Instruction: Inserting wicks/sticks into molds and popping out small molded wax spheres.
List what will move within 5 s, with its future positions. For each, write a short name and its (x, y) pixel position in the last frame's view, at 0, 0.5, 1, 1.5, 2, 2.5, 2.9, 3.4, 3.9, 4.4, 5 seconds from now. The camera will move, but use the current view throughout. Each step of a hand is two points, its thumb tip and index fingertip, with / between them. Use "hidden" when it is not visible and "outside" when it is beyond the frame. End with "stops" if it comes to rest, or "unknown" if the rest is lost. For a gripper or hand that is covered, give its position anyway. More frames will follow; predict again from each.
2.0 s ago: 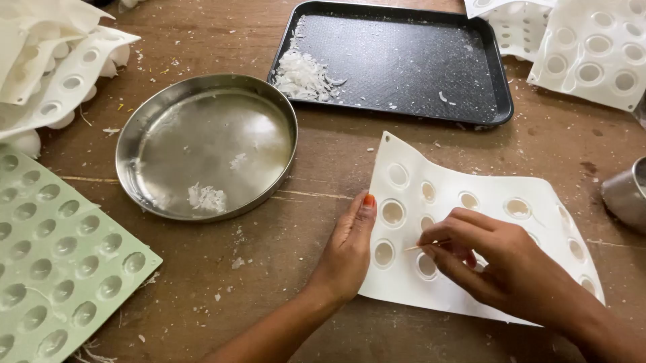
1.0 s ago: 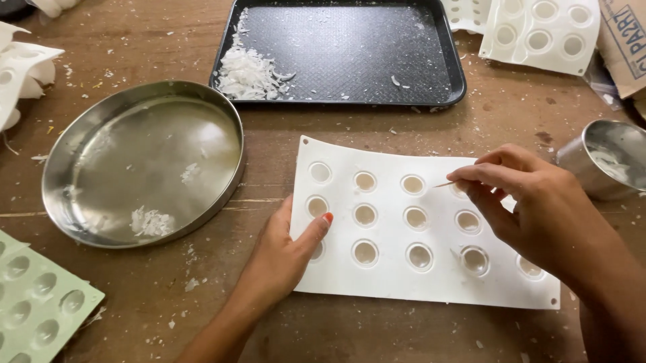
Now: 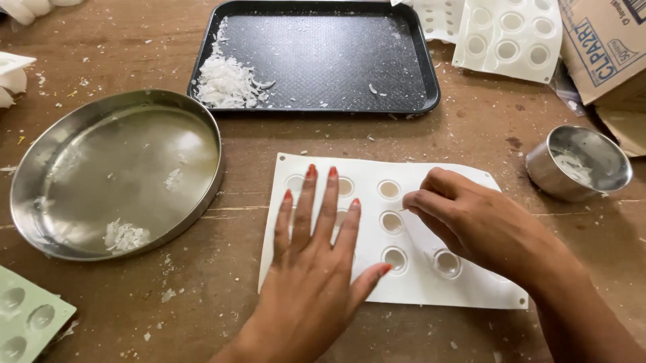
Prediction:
wooden toothpick: (405, 209) (413, 212) (412, 211) (413, 216) (418, 224) (416, 226) (421, 224) (418, 230) (416, 229) stops
left hand: (389, 268)/(351, 200) (414, 260)/(383, 196) (414, 260)/(385, 195) (417, 262)/(386, 198) (419, 262)/(386, 198) (418, 260)/(384, 198) (420, 259)/(385, 197) (419, 260)/(386, 197) (415, 258)/(383, 198) stops
right hand: (419, 217)/(405, 195) (422, 220)/(413, 202) (434, 211)/(415, 203) (446, 217)/(418, 205) (443, 228)/(419, 214) (437, 226)/(416, 214) (436, 229)/(433, 216) (429, 246)/(445, 246) (434, 254)/(432, 238) (432, 233)/(433, 230) (425, 238)/(432, 241)

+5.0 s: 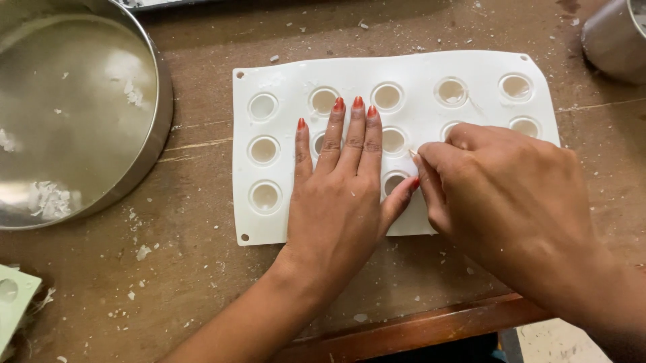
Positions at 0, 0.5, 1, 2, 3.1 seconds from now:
wooden toothpick: (413, 153) (411, 157) (416, 151) (416, 143) (402, 133)
right hand: (427, 166)/(436, 168) (425, 165)/(440, 172) (438, 164)/(437, 151) (430, 153)/(435, 145) (427, 136)/(421, 125)

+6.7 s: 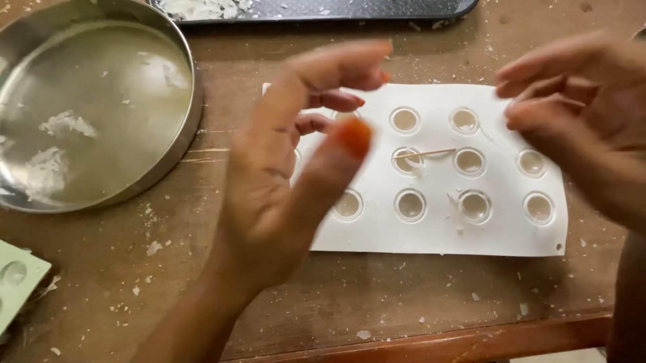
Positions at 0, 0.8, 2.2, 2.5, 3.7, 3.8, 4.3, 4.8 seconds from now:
wooden toothpick: (424, 153) (429, 134) (456, 126) (444, 128) (440, 130) (439, 129) (438, 116) (454, 115)
left hand: (370, 128)/(364, 74) (405, 173)/(400, 136) (418, 171)/(411, 161) (415, 167)/(410, 158) (414, 152)/(403, 150) (420, 155)/(403, 150) (407, 141)/(387, 136) (405, 147)/(383, 145)
right hand: (515, 115)/(511, 83) (451, 161)/(450, 142) (484, 136)/(486, 123) (476, 140)/(476, 127) (464, 139)/(466, 128) (454, 140)/(460, 123) (446, 122)/(449, 115) (448, 122)/(451, 111)

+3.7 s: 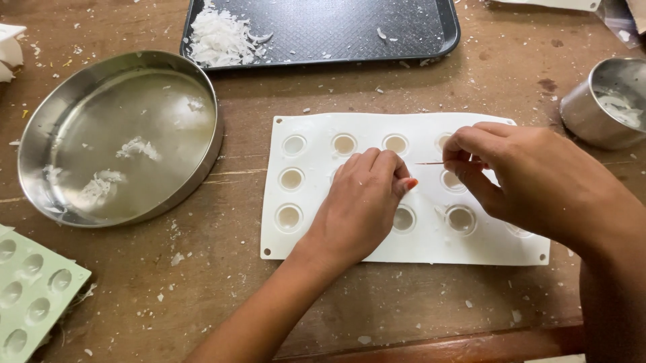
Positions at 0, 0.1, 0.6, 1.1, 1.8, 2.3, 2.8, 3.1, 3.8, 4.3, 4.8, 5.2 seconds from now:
wooden toothpick: (431, 163) (430, 162) (425, 150) (431, 149) (433, 151) (432, 152) (428, 165) (454, 146) (432, 207) (427, 211) (421, 201) (438, 180)
left hand: (411, 180)/(401, 178) (417, 183)/(401, 179) (404, 170)/(385, 165) (403, 176)/(382, 173) (331, 85)/(325, 94) (215, 28)/(209, 10) (392, 195)/(378, 151) (371, 187)/(350, 140) (413, 234)/(404, 187) (409, 226)/(405, 215) (408, 217)/(402, 208) (372, 177)/(365, 171)
right hand: (456, 167)/(458, 157) (447, 168)/(451, 153) (439, 153)/(441, 146) (441, 153)/(443, 143) (442, 154)/(446, 144) (443, 155)/(447, 147) (438, 176)/(438, 160) (468, 157)/(463, 144) (450, 217)/(440, 202) (446, 223)/(440, 209) (445, 213)/(438, 199) (456, 194)/(451, 177)

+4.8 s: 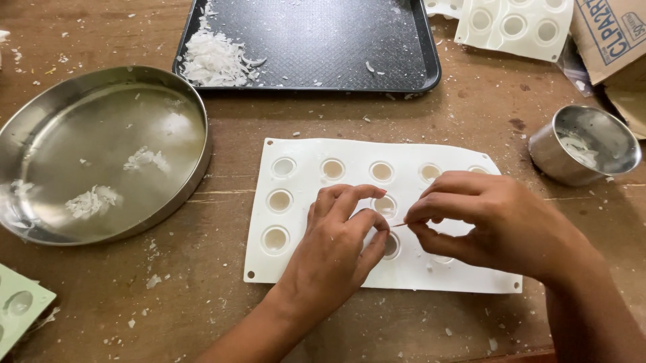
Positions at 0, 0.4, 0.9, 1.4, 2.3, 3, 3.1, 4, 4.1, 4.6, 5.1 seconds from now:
white silicone mold with fifteen round cavities: (384, 210) (384, 210) (384, 210) (379, 213) (383, 220) (371, 227) stops
wooden toothpick: (398, 225) (413, 204) (407, 179) (461, 138) hidden (509, 100) (451, 140) (396, 190) stops
left hand: (384, 240)/(379, 230) (350, 199)/(343, 193) (213, 63)/(212, 57) (349, 174)/(331, 139) (364, 164)/(365, 158) (366, 163)/(354, 164) (368, 161)/(356, 164) (368, 158)/(355, 156) stops
right hand: (420, 237)/(413, 222) (430, 218)/(426, 202) (415, 190)/(414, 181) (476, 138)/(471, 117) (379, 199)/(375, 154) (505, 132)/(514, 131) (463, 147)/(467, 137) (401, 205)/(418, 214) (400, 199)/(420, 210) (399, 200)/(416, 211) (396, 200)/(413, 209)

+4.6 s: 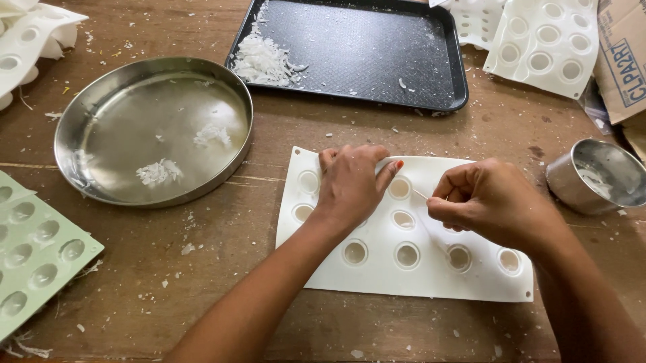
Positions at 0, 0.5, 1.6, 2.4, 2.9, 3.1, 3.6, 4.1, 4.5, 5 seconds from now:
wooden toothpick: (422, 196) (422, 194) (416, 195) (411, 181) (404, 172) (408, 171) (415, 174) (417, 182) stops
left hand: (400, 163)/(387, 165) (401, 163)/(389, 162) (400, 162)/(386, 170) (396, 157)/(384, 165) (393, 155)/(388, 155) (399, 161)/(398, 157) (397, 158)/(394, 161) (398, 164)/(396, 164) (400, 166)/(401, 165) (400, 177)/(411, 174)
right hand: (425, 205)/(441, 217) (423, 205)/(437, 215) (415, 208)/(431, 211) (418, 190)/(423, 186) (421, 174)/(419, 169) (423, 171)/(421, 166) (432, 177)/(429, 172) (440, 176)/(427, 176) (440, 189)/(424, 179) (439, 183)/(422, 177)

